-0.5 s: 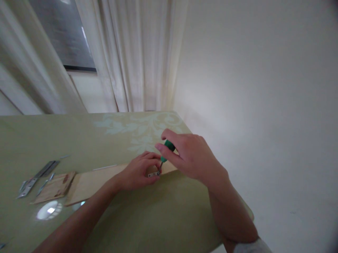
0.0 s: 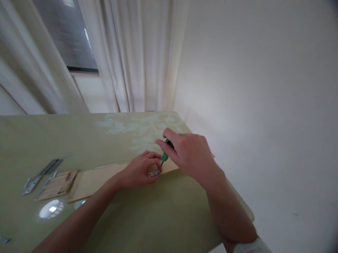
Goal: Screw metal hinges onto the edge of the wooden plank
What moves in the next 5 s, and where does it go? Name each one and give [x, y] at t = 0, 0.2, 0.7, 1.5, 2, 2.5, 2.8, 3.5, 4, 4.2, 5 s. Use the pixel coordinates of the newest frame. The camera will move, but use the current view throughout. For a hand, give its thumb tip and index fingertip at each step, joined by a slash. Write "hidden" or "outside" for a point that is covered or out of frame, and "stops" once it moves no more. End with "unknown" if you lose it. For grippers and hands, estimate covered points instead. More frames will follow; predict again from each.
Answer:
green-handled screwdriver: [166, 153] [164, 149] [163, 147] [168, 146] [173, 144] [169, 143] [166, 143] [167, 146] [168, 146] stops
left hand: [156, 177]/[160, 173] [156, 176]/[161, 172] [157, 177]/[160, 172] [157, 177]/[160, 172] [162, 171]/[166, 165] [164, 165]/[167, 168] [164, 165]/[164, 166] [165, 163]/[163, 166] [164, 164]/[165, 166] [165, 165]/[168, 163] [165, 164]/[166, 167]
right hand: [159, 144]/[163, 143] [158, 148]/[157, 142] [161, 147]/[153, 131] [165, 149]/[178, 131] [165, 150]/[179, 132] [164, 152]/[166, 140] [161, 154]/[164, 142] [159, 157]/[160, 145] [160, 157]/[158, 147] [162, 156]/[160, 144] [162, 156]/[161, 143]

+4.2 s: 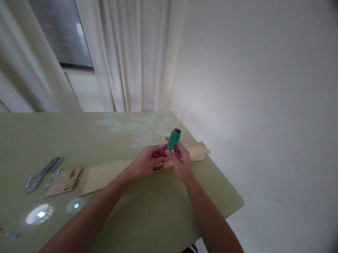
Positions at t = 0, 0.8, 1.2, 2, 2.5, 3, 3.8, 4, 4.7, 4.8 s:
green-handled screwdriver: [173, 141] [174, 142] [183, 143] [179, 142] [178, 143] [173, 141] [173, 141] [173, 140] [177, 140] [178, 141]
left hand: [168, 159]/[171, 159] [168, 158]/[170, 162] [166, 163]/[168, 159] [161, 167]/[162, 171] [162, 168]/[163, 170] [166, 160]/[169, 164] [170, 161]/[169, 159] [169, 160]/[171, 162] [170, 161]/[169, 163] [171, 161]/[168, 163]
right hand: [166, 151]/[164, 141] [167, 151]/[165, 140] [174, 147]/[172, 139] [171, 147]/[169, 137] [167, 151]/[171, 141] [167, 150]/[173, 141] [166, 151]/[165, 142] [168, 150]/[165, 140] [169, 150]/[168, 137] [169, 150]/[170, 136]

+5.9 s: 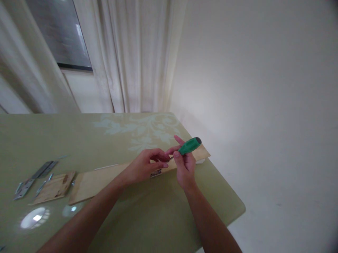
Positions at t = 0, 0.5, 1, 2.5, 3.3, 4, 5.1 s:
green-handled screwdriver: [187, 148] [194, 143] [193, 142] [188, 142] [188, 189] outside [158, 199]
small metal hinge: [156, 173] [156, 174] [157, 174] [155, 186] [155, 186] [155, 186] [58, 242]
left hand: [167, 165]/[168, 163] [161, 170]/[163, 173] [161, 170]/[160, 170] [64, 177]/[64, 178] [43, 191]/[26, 190] [44, 199]/[42, 184] outside/[69, 238]
right hand: [177, 150]/[177, 137] [186, 144]/[184, 135] [186, 143]/[184, 135] [183, 142]/[179, 136] [177, 188]/[171, 183] outside [154, 202]/[155, 193]

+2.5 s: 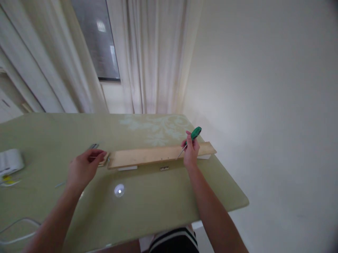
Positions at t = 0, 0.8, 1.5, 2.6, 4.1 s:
green-handled screwdriver: [193, 136] [188, 167] [120, 216] [166, 181] [201, 145]
small metal hinge: [165, 169] [165, 169] [165, 169] [102, 189] [90, 160]
left hand: [105, 152]/[104, 153] [92, 160]/[82, 160] [94, 164]/[92, 156] [103, 195]/[108, 187] [87, 158]/[86, 158]
right hand: [189, 135]/[186, 132] [179, 165]/[176, 163] [121, 212]/[124, 203] [163, 183]/[164, 177] [196, 148]/[197, 142]

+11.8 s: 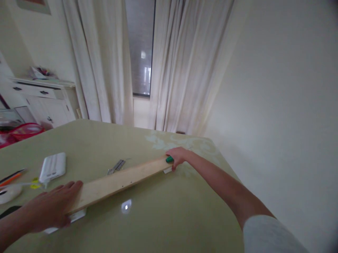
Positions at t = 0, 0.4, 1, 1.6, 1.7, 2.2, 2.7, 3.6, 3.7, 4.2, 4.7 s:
green-handled screwdriver: [170, 160] [199, 187] [245, 198] [229, 177] [229, 178] [201, 227] [166, 224] [180, 202] [195, 190] [223, 172] [221, 177]
long wooden plank with white feet: [127, 180] [143, 208] [190, 192] [186, 172] stops
small metal hinge: hidden [109, 181] [109, 181] hidden hidden hidden [112, 181] [148, 168] [165, 170] [197, 167] [194, 169]
right hand: [173, 172]/[167, 159] [202, 203]/[193, 182] [249, 217]/[233, 189] [228, 193]/[221, 172] [229, 193]/[220, 169] [191, 237]/[188, 204] [157, 240]/[157, 212] [170, 206]/[174, 197] [179, 189]/[183, 179] [203, 168]/[204, 164] [199, 171]/[199, 170]

